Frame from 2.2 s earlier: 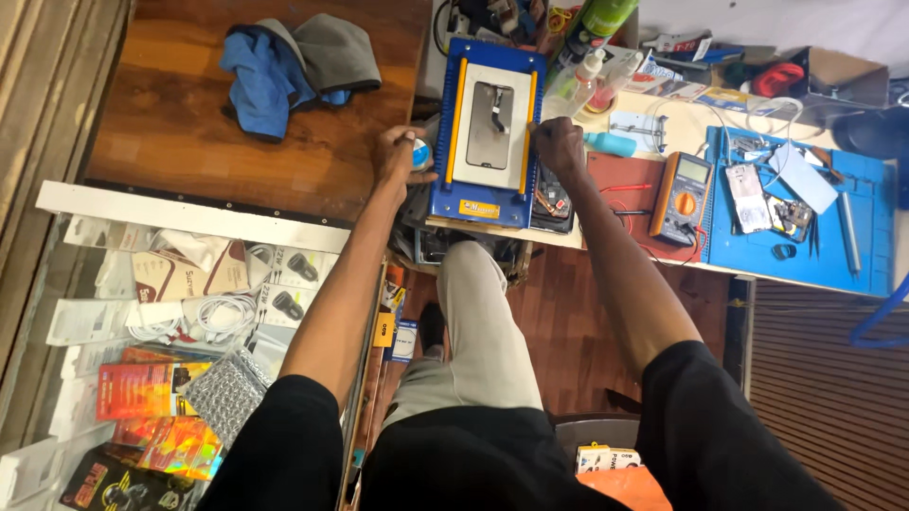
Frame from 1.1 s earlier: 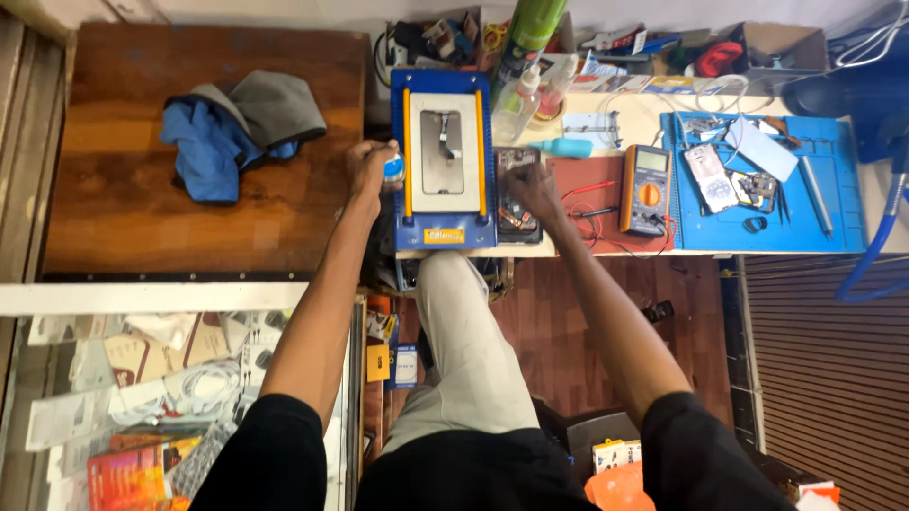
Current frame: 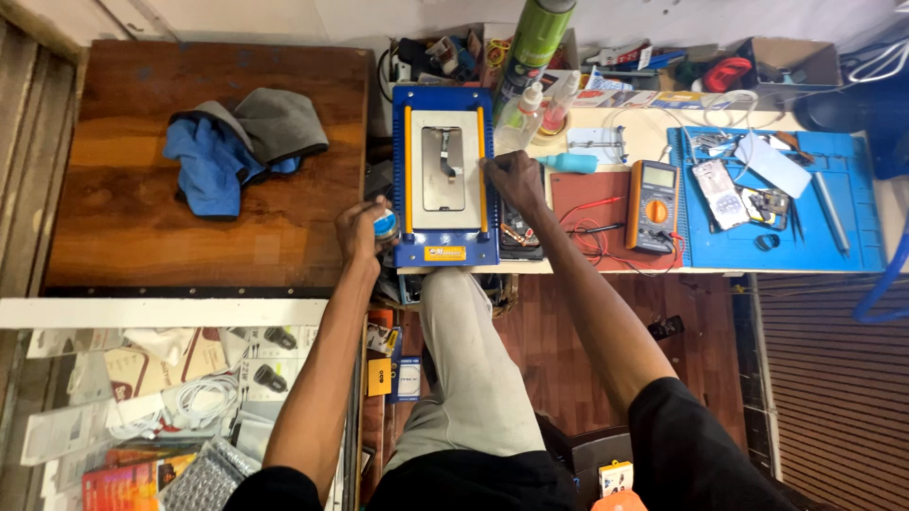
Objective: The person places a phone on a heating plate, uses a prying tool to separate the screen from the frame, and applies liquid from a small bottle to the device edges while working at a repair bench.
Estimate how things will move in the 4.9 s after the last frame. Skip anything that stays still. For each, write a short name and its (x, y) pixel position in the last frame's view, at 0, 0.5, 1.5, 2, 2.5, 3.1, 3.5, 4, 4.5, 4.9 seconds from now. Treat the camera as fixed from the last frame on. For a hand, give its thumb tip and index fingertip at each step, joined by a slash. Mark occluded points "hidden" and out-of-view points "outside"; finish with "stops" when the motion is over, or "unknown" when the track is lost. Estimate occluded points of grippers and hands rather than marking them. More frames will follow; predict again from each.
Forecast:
small wire spool with blue label: (384, 224) (378, 193) (399, 181) (393, 181) (396, 178) (386, 198) (385, 218) (378, 183) (411, 164) (397, 183)
left hand: (384, 197)/(388, 205) (380, 165)/(384, 174) (409, 157)/(404, 165) (404, 156)/(401, 166) (401, 152)/(402, 165) (382, 170)/(387, 181) (380, 189)/(385, 199) (377, 153)/(380, 162) (417, 137)/(414, 149) (402, 160)/(400, 172)
right hand: (484, 159)/(490, 169) (494, 178)/(498, 194) (580, 169)/(575, 159) (625, 159)/(628, 145) (622, 173)/(626, 162) (534, 157)/(520, 161) (487, 164)/(497, 168) (497, 195)/(502, 204) (513, 225)/(518, 240) (511, 223)/(515, 232)

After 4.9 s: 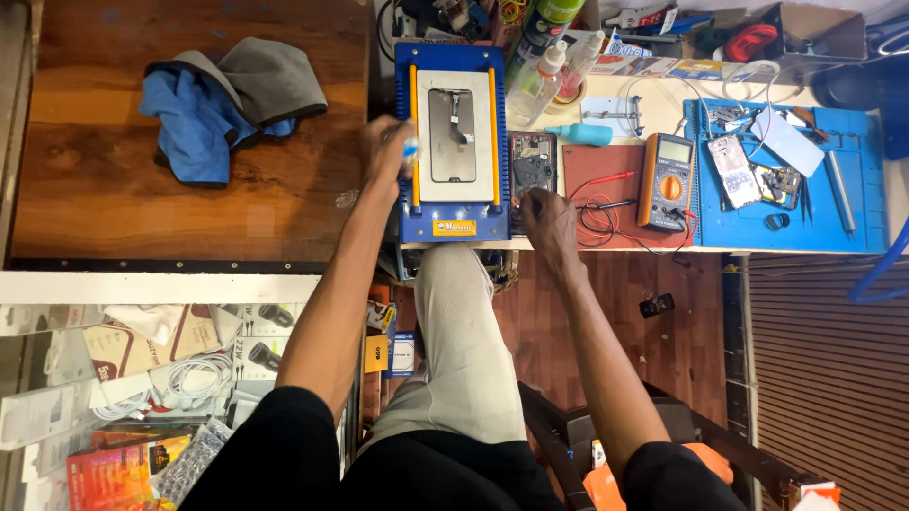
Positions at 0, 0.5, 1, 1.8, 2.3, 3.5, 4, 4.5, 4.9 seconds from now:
small wire spool with blue label: (408, 149) (390, 179) (413, 178) (427, 149) (403, 158) (371, 122) (366, 130) (352, 121) (347, 93)
left hand: (413, 124)/(410, 137) (389, 147)/(404, 155) (420, 143)/(432, 133) (449, 148)/(441, 106) (444, 155)/(439, 152) (369, 84)/(366, 90) (368, 96)/(367, 69) (357, 82)/(363, 70) (342, 54)/(347, 41)
right hand: (526, 193)/(529, 203) (532, 197)/(538, 213) (550, 239)/(540, 246) (461, 137)/(459, 112) (466, 110)/(469, 111) (421, 88)/(404, 36) (408, 115)/outside (396, 80)/(379, 51) (379, 102)/(371, 48)

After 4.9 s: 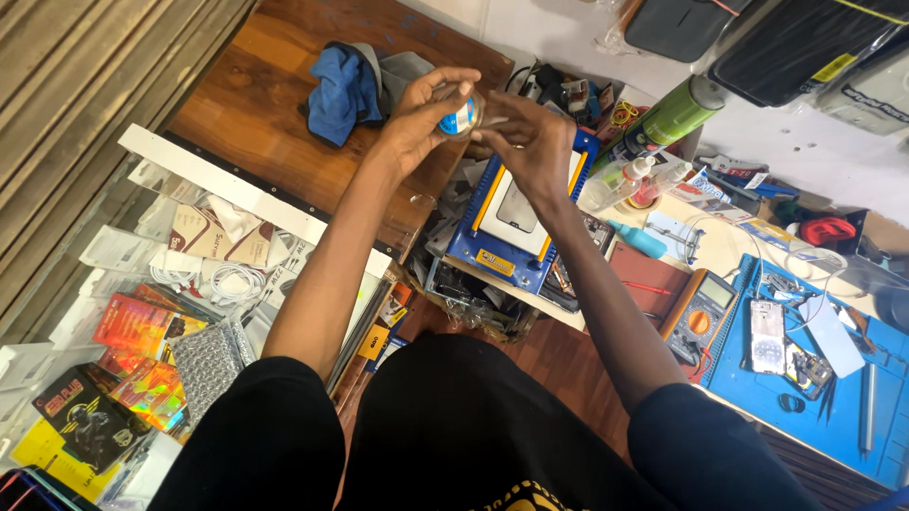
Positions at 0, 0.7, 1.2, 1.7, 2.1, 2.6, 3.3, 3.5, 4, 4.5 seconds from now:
small wire spool with blue label: (457, 116) (500, 135) (525, 131) (520, 143) (513, 158) (524, 145) (531, 129) stops
left hand: (469, 86)/(477, 79) (521, 124)/(525, 120) (541, 115)/(542, 110) (543, 134)/(542, 129) (530, 156)/(542, 151) (545, 150)/(549, 146) (547, 145)/(548, 129) (543, 146)/(543, 134) (540, 148)/(541, 134) (540, 148)/(539, 128)
right hand: (479, 134)/(493, 92) (536, 161)/(530, 159) (564, 182)/(560, 160) (619, 167)/(618, 172) (620, 153)/(619, 150) (591, 175)/(588, 172) (592, 189)/(587, 186) (589, 190)/(586, 189) stops

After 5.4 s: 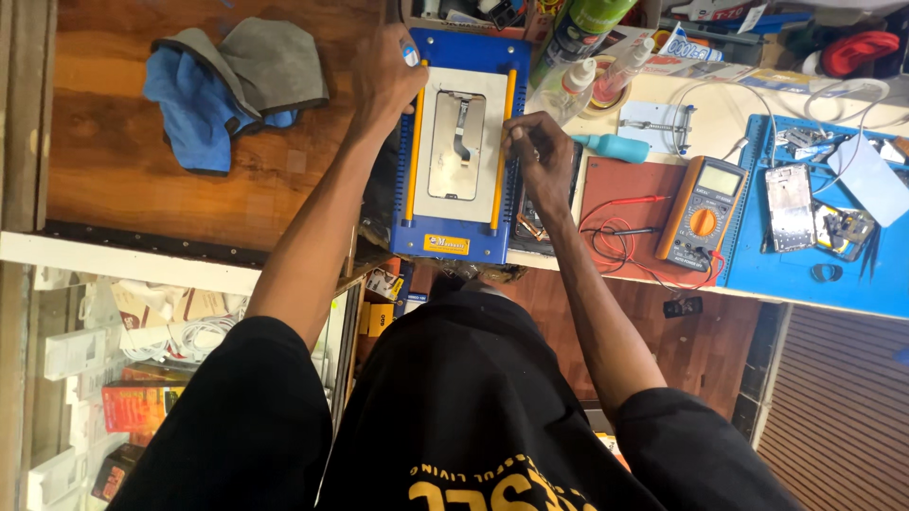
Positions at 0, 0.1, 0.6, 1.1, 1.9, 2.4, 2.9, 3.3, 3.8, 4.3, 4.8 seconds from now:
small wire spool with blue label: (409, 54) (404, 64) (395, 96) (402, 87) (407, 123) (407, 162) (390, 155) (409, 140) (422, 127) (422, 154) (408, 190)
left hand: (417, 66)/(414, 55) (419, 73)/(412, 66) (414, 102)/(408, 97) (421, 87)/(414, 86) (421, 108)/(418, 112) (413, 138)/(417, 149) (394, 130)/(395, 133) (419, 116)/(413, 120) (435, 104)/(429, 104) (433, 137)/(424, 134) (416, 171)/(408, 166)
right hand: (514, 131)/(509, 130) (512, 134)/(508, 133) (520, 126)/(515, 125) (526, 126)/(522, 127) (535, 134)/(529, 136) (529, 124)/(524, 123) (520, 133)/(517, 132) (530, 163)/(526, 160) (536, 191)/(532, 186) (535, 170)/(531, 168) (520, 140)/(516, 141)

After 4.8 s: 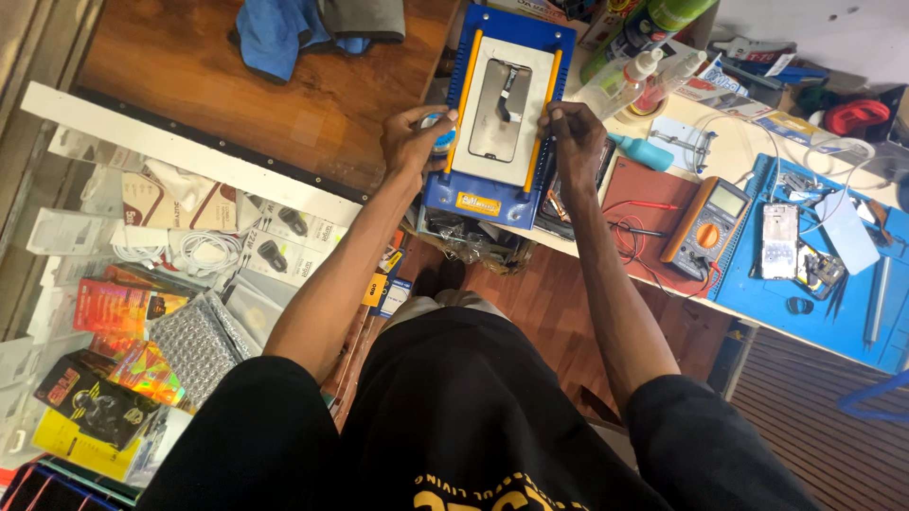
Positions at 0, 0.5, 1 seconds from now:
small wire spool with blue label: (440, 133) (429, 119) (433, 110)
left hand: (454, 116)/(446, 113) (438, 99)/(435, 99) (441, 90)/(438, 91)

